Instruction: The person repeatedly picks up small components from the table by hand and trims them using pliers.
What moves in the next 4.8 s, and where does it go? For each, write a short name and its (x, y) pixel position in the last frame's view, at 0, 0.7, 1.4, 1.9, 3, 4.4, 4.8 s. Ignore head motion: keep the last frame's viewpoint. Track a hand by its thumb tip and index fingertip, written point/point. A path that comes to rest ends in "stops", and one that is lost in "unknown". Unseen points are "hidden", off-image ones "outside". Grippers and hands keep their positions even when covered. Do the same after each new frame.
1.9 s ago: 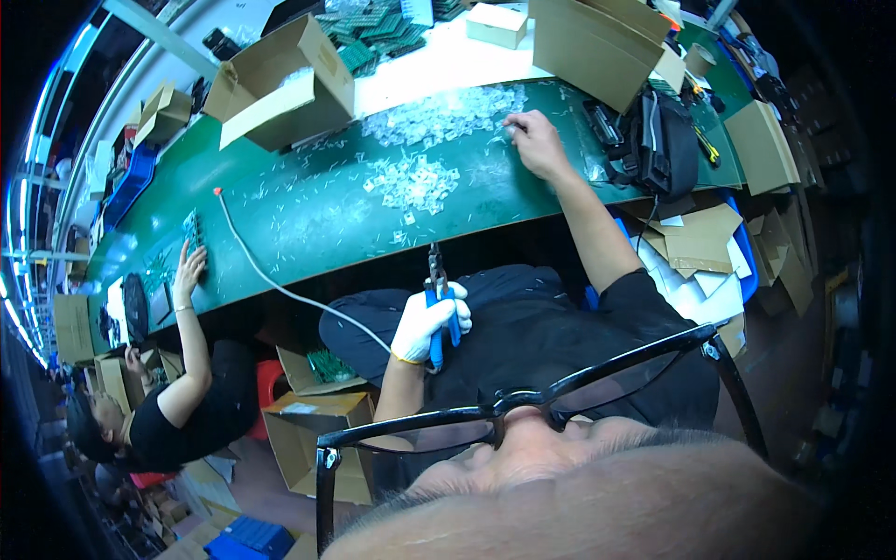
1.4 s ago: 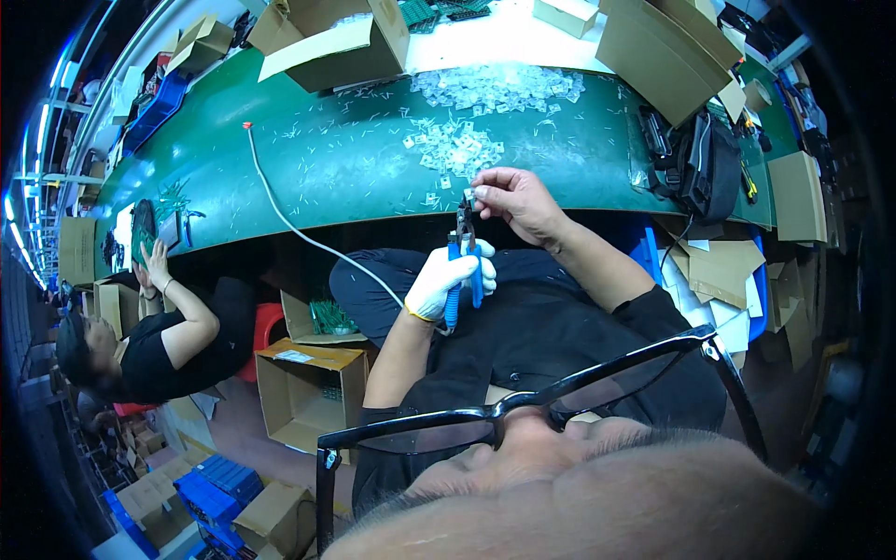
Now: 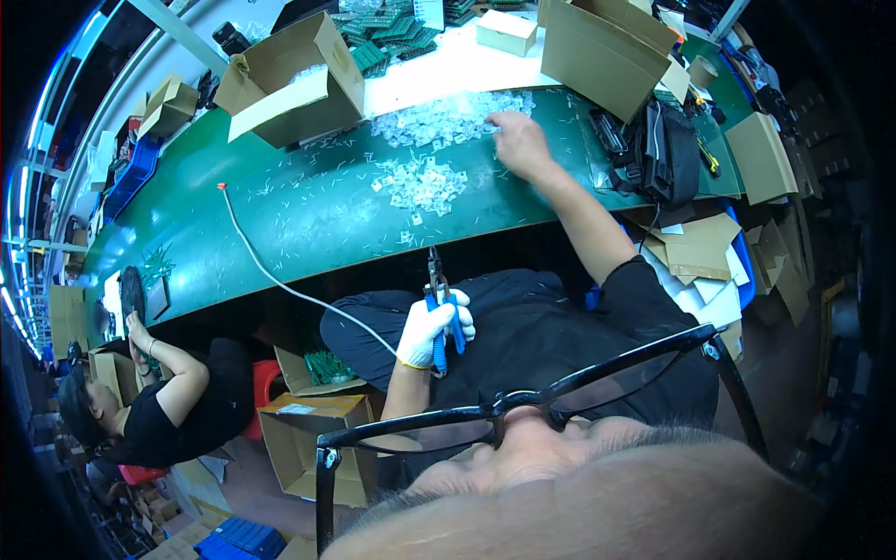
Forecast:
small clear plastic component: hidden (452, 214) (443, 238) (434, 182) hidden hidden hidden
small clear plastic component: hidden hidden hidden hidden (477, 187) (448, 236) (446, 241)
left hand: (452, 306)/(463, 298) (450, 290)/(464, 279) (457, 297)/(461, 297) (449, 301)/(460, 294) (457, 297)/(469, 286) (462, 299)/(463, 294) (465, 301)/(468, 287)
right hand: (493, 133)/(489, 121) (458, 216)/(455, 197) (449, 240)/(446, 220) (429, 190)/(427, 174) (478, 183)/(476, 178) (449, 238)/(452, 229) (448, 244)/(450, 232)

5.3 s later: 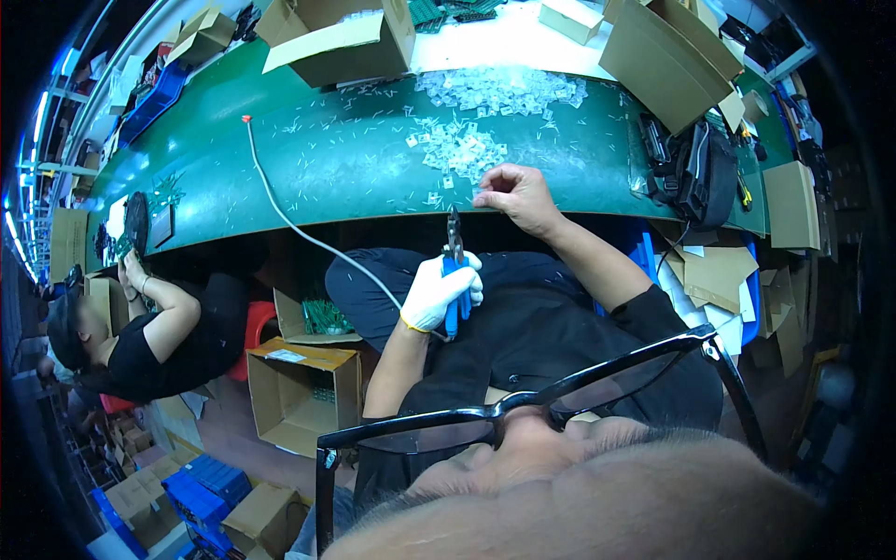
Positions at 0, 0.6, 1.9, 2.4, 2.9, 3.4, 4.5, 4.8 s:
small clear plastic component: hidden hidden hidden hidden hidden (531, 109) (479, 197) (471, 146)
right hand: (476, 198)/(481, 190) (537, 115)/(542, 102) (486, 199)/(482, 195) (485, 196)/(481, 192) (493, 134)/(484, 119) (533, 114)/(530, 106) (484, 199)/(477, 169) (474, 155)/(475, 137)

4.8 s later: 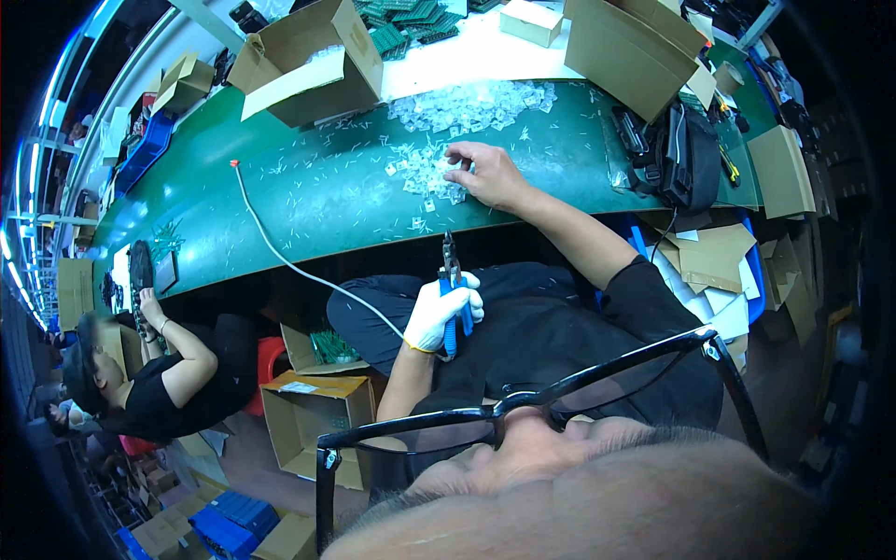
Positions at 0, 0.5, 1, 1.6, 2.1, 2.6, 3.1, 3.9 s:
small clear plastic component: hidden (487, 119) (463, 206) (457, 226) (456, 227) (452, 155) hidden hidden
small clear plastic component: hidden hidden hidden hidden hidden hidden (476, 123) (448, 226)
right hand: (452, 174)/(450, 156) (490, 126)/(488, 114) (467, 204)/(461, 194) (464, 222)/(456, 201) (462, 223)/(456, 204) (459, 161)/(453, 143) (480, 128)/(477, 120) (452, 223)/(452, 218)

